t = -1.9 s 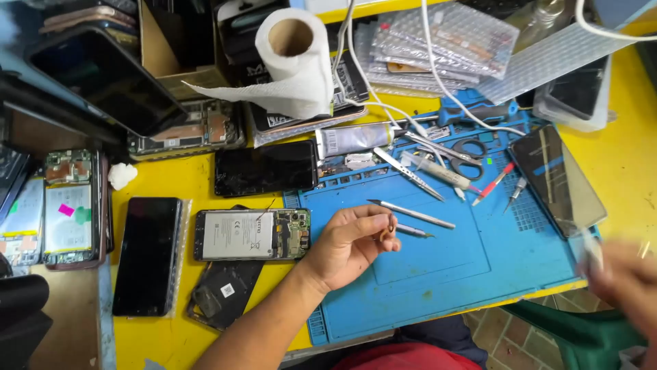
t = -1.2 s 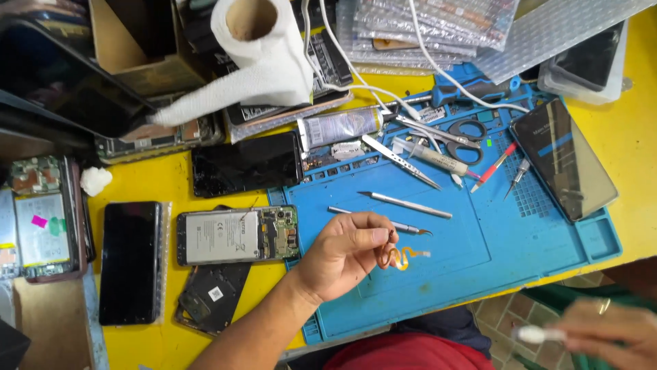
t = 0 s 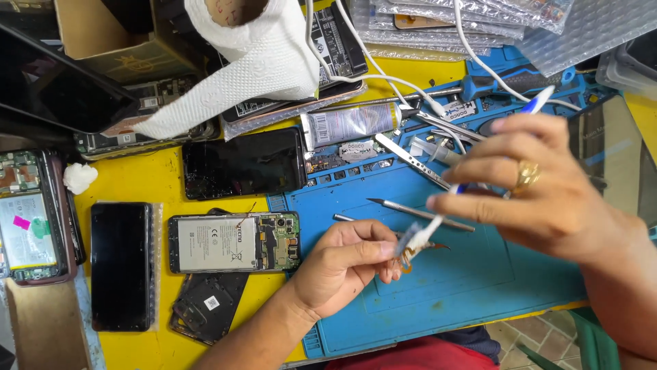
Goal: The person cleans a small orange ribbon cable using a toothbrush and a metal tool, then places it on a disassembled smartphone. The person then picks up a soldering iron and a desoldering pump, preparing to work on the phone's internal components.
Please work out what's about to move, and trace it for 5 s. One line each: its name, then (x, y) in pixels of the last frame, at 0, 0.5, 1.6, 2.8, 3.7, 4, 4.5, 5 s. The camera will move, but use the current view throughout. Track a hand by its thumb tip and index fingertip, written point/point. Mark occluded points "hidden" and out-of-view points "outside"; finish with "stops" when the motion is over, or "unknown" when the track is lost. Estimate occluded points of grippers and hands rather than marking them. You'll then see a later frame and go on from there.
orange ribbon cable: (404, 262) (399, 255) (408, 275) (376, 266) (375, 268) (378, 272) (376, 273) (379, 279)
white and blue toothbrush: (472, 177) (472, 177) (484, 185) (501, 158) (495, 167) (474, 195) (469, 184) (458, 207)
left hand: (391, 250)/(396, 255) (391, 251)/(396, 256) (402, 265)/(405, 263) (397, 265)/(392, 276) (395, 266)/(392, 276) (392, 271)/(387, 282) stops
right hand: (466, 203)/(431, 196) (464, 197)/(434, 197) (468, 201)/(440, 217) (493, 169)/(451, 181) (496, 178)/(454, 189) (486, 224)/(437, 219) (480, 199)/(436, 203) (472, 234)/(426, 231)

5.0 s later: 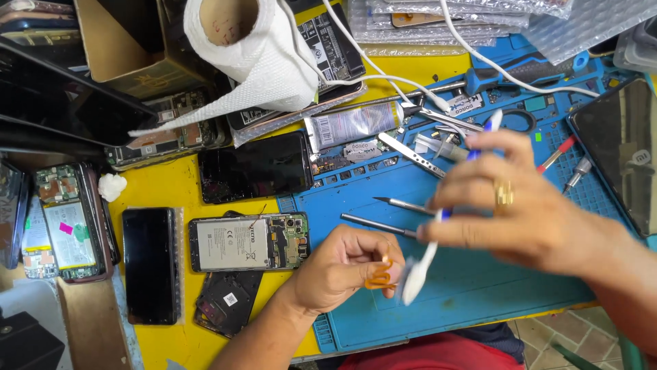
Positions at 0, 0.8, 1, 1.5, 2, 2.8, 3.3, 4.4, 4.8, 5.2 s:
orange ribbon cable: (379, 276) (377, 273) (380, 272) (397, 275) (425, 292) (344, 282) (349, 275) (356, 277) (347, 276) (346, 276)
white and blue toothbrush: (452, 206) (452, 202) (469, 195) (457, 280) (472, 287) (442, 242) (422, 244) stops
left hand: (393, 271)/(383, 279) (396, 271)/(396, 276) (394, 265)/(390, 270) (402, 268)/(407, 269) (407, 273)/(412, 259) (340, 258)/(353, 251) (343, 256)/(348, 243) (348, 259)/(355, 245) stops
right hand: (465, 232)/(422, 230) (463, 220)/(421, 224) (469, 206)/(441, 191) (418, 275)/(408, 261) (433, 292)/(425, 262) (438, 245)/(411, 207) (417, 252)/(387, 226) (413, 251)/(385, 230) (409, 253)/(383, 232) (407, 251)/(383, 232)

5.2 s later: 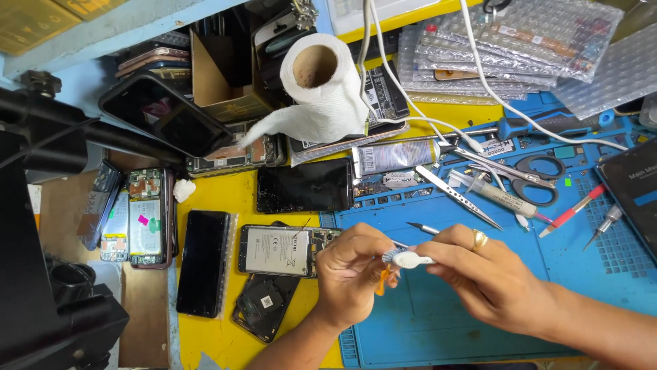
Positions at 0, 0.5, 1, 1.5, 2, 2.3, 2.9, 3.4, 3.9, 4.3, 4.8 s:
orange ribbon cable: (383, 280) (386, 279) (355, 258) (358, 254) (410, 285) (426, 296) (432, 281) (416, 256) (392, 219) (413, 237) (434, 273)
white and blue toothbrush: (450, 262) (452, 261) (447, 249) (444, 250) (471, 262) (474, 259) (467, 255) (494, 203) (509, 169) stops
silver craft knife with straight pointed blade: (429, 230) (429, 230) (429, 230) (429, 230) (429, 230) (429, 230) (429, 230) (429, 230) (422, 227) (434, 217) (437, 234)
left hand: (389, 263)/(394, 254) (386, 264)/(390, 253) (369, 251)/(375, 248) (383, 260)/(380, 249) (413, 269)/(419, 264) (426, 279)/(426, 269) (431, 281)/(430, 270) (396, 254)/(396, 245) (381, 232)/(379, 229) (390, 245)/(393, 237) (416, 262)/(421, 252)
right hand: (438, 268)/(417, 248) (439, 267)/(418, 247) (442, 257)/(423, 240) (441, 257)/(420, 240) (435, 283)/(431, 271) (439, 281)/(439, 283) (441, 281)/(437, 284) (490, 213)/(477, 197) (440, 237)/(429, 223) (448, 229)/(438, 215) (457, 261)/(443, 241)

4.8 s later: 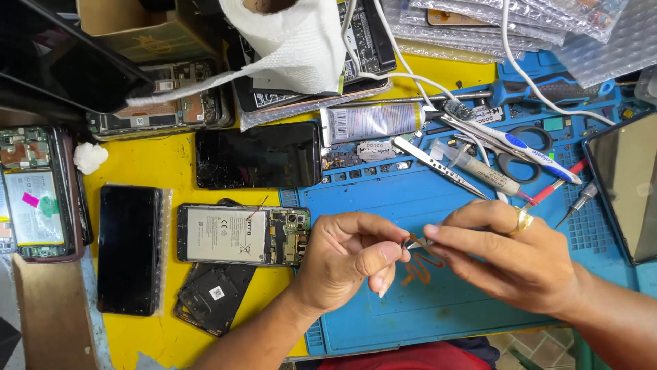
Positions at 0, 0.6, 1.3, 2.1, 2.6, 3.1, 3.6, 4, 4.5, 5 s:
orange ribbon cable: (419, 265) (421, 266) (419, 269) (420, 270) (420, 268) (384, 239) (398, 227) (391, 227) (397, 241) (395, 240)
white and blue toothbrush: (515, 143) (515, 143) (515, 143) (515, 143) (515, 143) (515, 143) (515, 143) (511, 150) (504, 143) (475, 239)
silver craft knife with straight pointed blade: (452, 242) (450, 242) (452, 244) (455, 243) (453, 243) (454, 193) (457, 201) stops
left hand: (399, 251)/(404, 239) (402, 255)/(406, 244) (401, 256)/(406, 245) (401, 256)/(407, 245) (398, 255)/(405, 245) (366, 230)/(372, 218) (371, 224)/(380, 211) (367, 227)/(374, 212) (378, 233)/(380, 209) (386, 241)/(400, 228)
right hand: (446, 252)/(433, 229) (446, 246)/(430, 230) (446, 250)/(429, 233) (448, 249)/(431, 233) (446, 246)/(434, 226) (460, 177)/(456, 161) (445, 214)/(436, 201) (508, 149)/(506, 147) (492, 146)/(485, 131) (462, 244)/(438, 235)

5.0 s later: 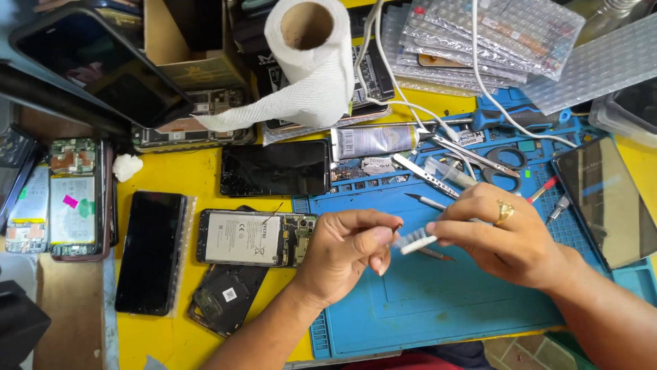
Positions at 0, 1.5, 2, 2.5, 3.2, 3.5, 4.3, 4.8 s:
orange ribbon cable: (395, 234) (346, 291) (343, 290) (228, 292) (234, 286) stops
white and blue toothbrush: (462, 226) (483, 168) hidden hidden hidden hidden (494, 177) (494, 177)
left hand: (388, 235)/(400, 224) (314, 286)/(338, 258) (324, 283)/(324, 297) (212, 298)/(210, 296) (147, 60)/outside (127, 38)/(4, 22) (365, 346)/(361, 341) (379, 319)/(375, 316)
right hand: (451, 233)/(432, 226) (462, 165)/(457, 149) unknown

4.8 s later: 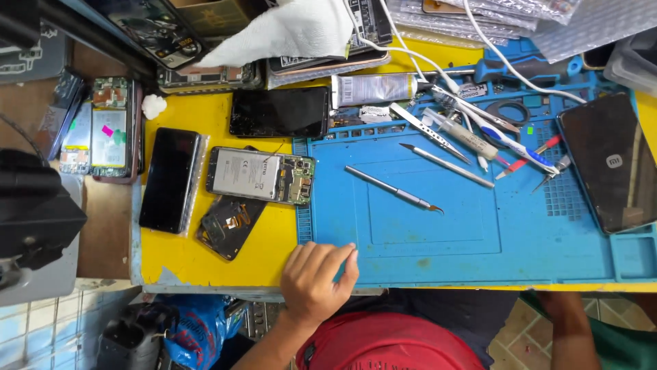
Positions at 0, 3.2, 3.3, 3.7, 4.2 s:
silver pry tool with curved tip: (394, 189) hidden (476, 95) (463, 102) (461, 101)
left hand: (354, 250)/(351, 249) (226, 186)/(229, 174) (238, 176)/(241, 153) (253, 188)/(260, 149) (257, 187)/(261, 152)

